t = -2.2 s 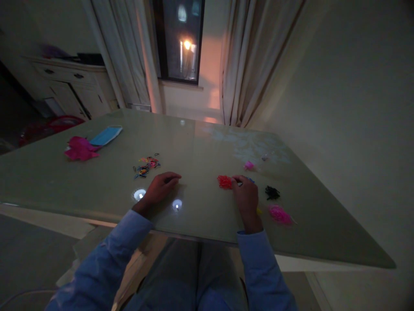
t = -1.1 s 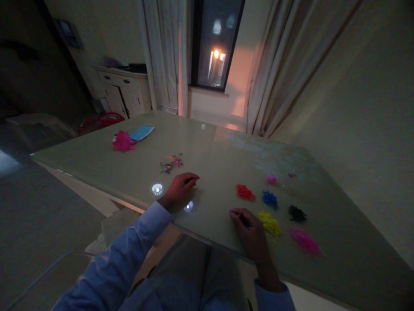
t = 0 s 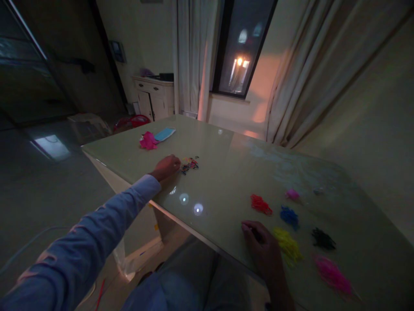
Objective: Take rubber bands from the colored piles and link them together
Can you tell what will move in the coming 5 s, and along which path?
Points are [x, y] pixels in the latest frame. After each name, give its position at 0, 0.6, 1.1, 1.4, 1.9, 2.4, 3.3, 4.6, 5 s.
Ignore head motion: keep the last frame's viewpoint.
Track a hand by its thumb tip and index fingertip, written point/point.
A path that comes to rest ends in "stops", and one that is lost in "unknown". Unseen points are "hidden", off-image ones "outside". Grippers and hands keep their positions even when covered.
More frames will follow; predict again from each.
red rubber band: hidden hidden hidden hidden [186, 166] [204, 170] [260, 194] hidden hidden
left hand: [179, 165]/[180, 167] [183, 170]/[182, 172] [186, 169]/[181, 174] [185, 169]/[181, 173] [188, 165]/[183, 168] [205, 172]/[201, 176] [262, 195]/[254, 198] [232, 199]/[233, 199] [219, 195]/[222, 196]
right hand: [244, 225]/[242, 226] [244, 226]/[242, 226] [244, 225]/[242, 227] [244, 226]/[241, 227] [244, 226]/[241, 227] [244, 226]/[241, 227] [245, 227]/[241, 227] [245, 225]/[241, 227] [240, 216]/[238, 216]

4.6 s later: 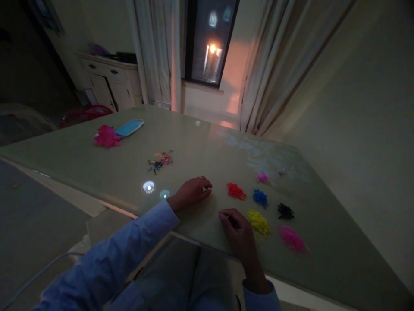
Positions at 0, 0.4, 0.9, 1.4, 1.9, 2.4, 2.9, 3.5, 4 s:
red rubber band: hidden hidden hidden hidden [173, 153] [185, 161] [222, 181] [247, 193] [242, 189]
left hand: [209, 191]/[211, 190] [196, 189]/[199, 189] [195, 190]/[201, 190] [197, 190]/[203, 189] [196, 190]/[203, 189] [196, 188]/[201, 188] stops
right hand: [222, 214]/[219, 216] [217, 206]/[216, 207] [174, 157]/[171, 157] unknown

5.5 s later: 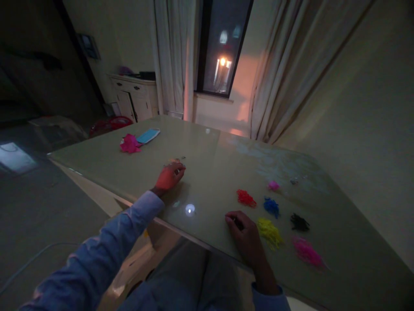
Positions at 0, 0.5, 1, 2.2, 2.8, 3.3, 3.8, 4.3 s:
red rubber band: hidden hidden hidden [178, 159] [231, 178] [249, 191] [247, 195] hidden
left hand: [183, 170]/[185, 170] [168, 159]/[172, 158] [176, 161]/[175, 162] [175, 159]/[174, 162] [229, 180]/[227, 183] [249, 192]/[247, 195] [245, 195]/[244, 198] [242, 196]/[239, 199]

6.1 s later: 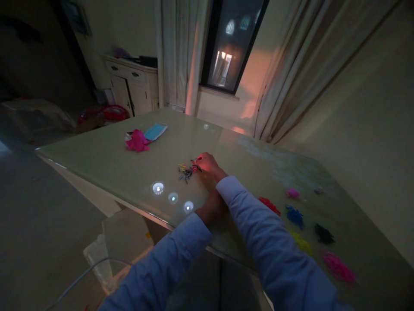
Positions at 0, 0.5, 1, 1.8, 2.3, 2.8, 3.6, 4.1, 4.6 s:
red rubber band: hidden hidden [197, 161] [269, 202] [283, 220] [286, 221] [284, 221] [275, 209] hidden
right hand: [194, 163]/[195, 166] [193, 163]/[193, 165] [198, 160]/[197, 166] [269, 202]/[267, 209] [294, 217]/[286, 225] [294, 221]/[286, 225] [293, 220]/[286, 222] [279, 207]/[275, 209] [272, 209]/[266, 210]

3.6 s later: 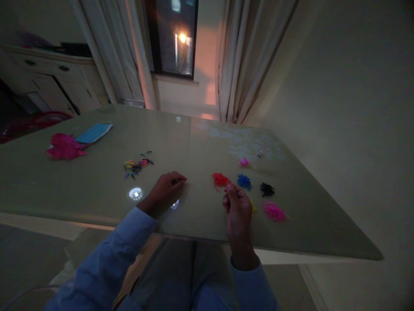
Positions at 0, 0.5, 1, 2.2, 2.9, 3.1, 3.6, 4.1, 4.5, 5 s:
red rubber band: [224, 188] [221, 180] hidden hidden hidden hidden hidden hidden hidden hidden
red rubber band: hidden hidden hidden hidden hidden [141, 157] [154, 161] [200, 176] [198, 175] [198, 170]
left hand: [184, 181]/[186, 181] [184, 181]/[186, 182] [183, 181]/[186, 181] [141, 166]/[143, 167] [146, 162]/[140, 167] [144, 161]/[138, 164] [156, 162]/[155, 166] [200, 179]/[199, 182] [200, 175]/[198, 181] [200, 173]/[198, 178]
right hand: [228, 185]/[227, 189] [223, 177]/[223, 180] [220, 181]/[217, 183] [205, 205]/[203, 207] stops

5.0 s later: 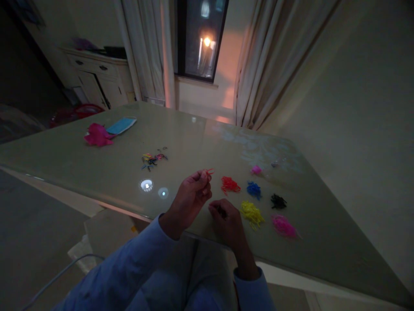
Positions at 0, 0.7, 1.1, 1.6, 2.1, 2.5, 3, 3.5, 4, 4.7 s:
red rubber band: [210, 171] [224, 178] hidden hidden hidden hidden hidden hidden hidden hidden
left hand: [211, 173]/[209, 178] [223, 178]/[222, 181] [224, 183]/[224, 188] [226, 194]/[229, 185] [224, 184]/[223, 183] [198, 183]/[204, 182] [189, 182]/[194, 183] [189, 185]/[196, 185] stops
right hand: [212, 206]/[210, 209] [213, 208]/[209, 208] [211, 207]/[208, 208] [211, 207]/[208, 208] [212, 206]/[209, 207] [212, 205]/[210, 207] [209, 202]/[208, 203] [173, 155]/[170, 157] [165, 154]/[165, 157] [166, 153]/[165, 157]

